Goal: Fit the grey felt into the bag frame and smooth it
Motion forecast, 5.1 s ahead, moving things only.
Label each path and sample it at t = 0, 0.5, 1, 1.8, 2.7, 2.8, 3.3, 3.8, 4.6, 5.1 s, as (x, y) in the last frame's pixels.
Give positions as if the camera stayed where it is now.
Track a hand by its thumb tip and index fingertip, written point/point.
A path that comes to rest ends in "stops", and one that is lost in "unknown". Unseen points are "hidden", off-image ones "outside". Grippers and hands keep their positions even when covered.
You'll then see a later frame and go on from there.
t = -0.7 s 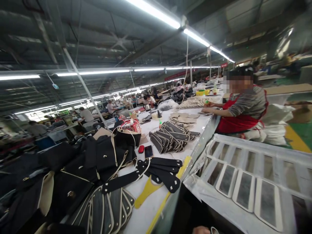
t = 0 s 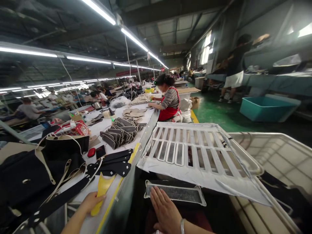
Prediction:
yellow plastic scraper: (135, 192) (169, 196) (234, 213) (211, 204) (213, 207) (213, 208) (216, 215) (216, 215) outside (225, 225)
black bag with grey felt base: (175, 194) (188, 198) (188, 196) (191, 180) (192, 184) (193, 183) (193, 185) (189, 189) (184, 196) (185, 197)
right hand: (151, 224)/(151, 194) (174, 200)/(166, 198) (228, 195)/(234, 206) (201, 180)/(206, 188) (199, 182)/(206, 190) (199, 183)/(206, 191) (202, 188)/(207, 196) (203, 188)/(211, 200) outside (223, 216)/(226, 220)

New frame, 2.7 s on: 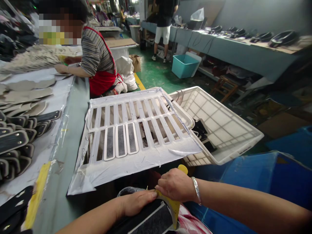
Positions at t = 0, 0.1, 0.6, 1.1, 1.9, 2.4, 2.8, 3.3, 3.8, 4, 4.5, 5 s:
yellow plastic scraper: (173, 198) (174, 199) (177, 206) (178, 205) (200, 230) (187, 216) (194, 181) (177, 193) (177, 193) (180, 196) (174, 190) (174, 193)
black bag with grey felt base: (149, 220) (150, 221) (150, 229) outside outside outside outside outside outside outside outside outside
left hand: (157, 192)/(166, 201) (159, 193)/(169, 197) (163, 203)/(171, 194) (166, 196)/(168, 199) outside/(160, 188) outside/(163, 192) outside/(178, 198) outside/(162, 189) (172, 217)/(177, 203) (175, 220)/(181, 210) (169, 214)/(179, 205) (166, 215)/(183, 209)
right hand: (157, 187)/(165, 188) (157, 188)/(165, 189) (161, 195)/(167, 197) (163, 197)/(172, 199) outside (191, 232)/(192, 227) (200, 194)/(189, 191) (182, 219)/(171, 206) (176, 199)/(170, 199) (177, 202)/(173, 203) (173, 217)/(168, 193) (172, 214)/(163, 194)

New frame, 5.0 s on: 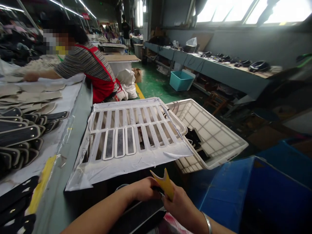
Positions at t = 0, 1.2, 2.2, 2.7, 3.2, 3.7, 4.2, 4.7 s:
yellow plastic scraper: (166, 186) (169, 184) (172, 189) (164, 187) (163, 181) (183, 213) (176, 211) (172, 210)
black bag with grey felt base: (139, 217) (139, 213) (144, 222) (134, 216) (132, 216) (127, 226) (126, 225) (126, 221)
left hand: (158, 199)/(172, 194) (159, 195)/(168, 194) (167, 208)/(171, 197) (159, 215)/(168, 195) (160, 214)/(168, 195) (158, 211)/(167, 194) (154, 214)/(167, 195) (151, 213)/(165, 195)
right hand: (164, 200)/(157, 184) (164, 200)/(163, 196) (168, 200)/(162, 197) (156, 189)/(155, 197) (161, 179)/(159, 188) (186, 219)/(181, 221) (174, 212)/(178, 218) (175, 211)/(175, 215)

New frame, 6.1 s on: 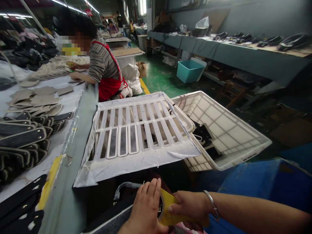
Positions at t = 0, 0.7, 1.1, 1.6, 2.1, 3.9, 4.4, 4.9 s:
yellow plastic scraper: (172, 210) (167, 204) (184, 191) (167, 194) hidden (178, 195) (176, 195) (161, 198)
black bag with grey felt base: (124, 219) (120, 225) outside (117, 232) (118, 225) outside outside (115, 228)
left hand: (169, 228)/(160, 182) (161, 225)/(156, 174) (155, 227)/(151, 190) (158, 224)/(153, 187) (162, 224)/(152, 185) (159, 227)/(151, 184) (160, 224)/(150, 187) (157, 216)/(149, 186)
right hand: (169, 210)/(180, 222) (162, 206)/(168, 219) (175, 188)/(176, 197) (158, 193)/(157, 199) unknown

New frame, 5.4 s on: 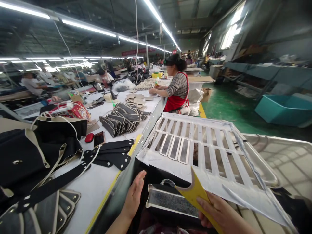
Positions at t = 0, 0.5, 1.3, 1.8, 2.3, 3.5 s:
yellow plastic scraper: (197, 195) (164, 182) (151, 177) (163, 181) (170, 187) (155, 172)
black bag with grey felt base: (175, 205) (173, 200) (173, 205) (173, 202) (178, 198) (172, 201)
left hand: (146, 182)/(149, 174) (134, 179)/(145, 175) (147, 203)/(145, 196) (148, 189)/(150, 185) (152, 173)/(160, 179) (149, 188)/(153, 182)
right hand: (197, 198)/(197, 207) (155, 172)/(160, 176) (140, 187)/(146, 184) (147, 179)/(154, 184) (158, 177)/(159, 178) (152, 154)/(150, 168)

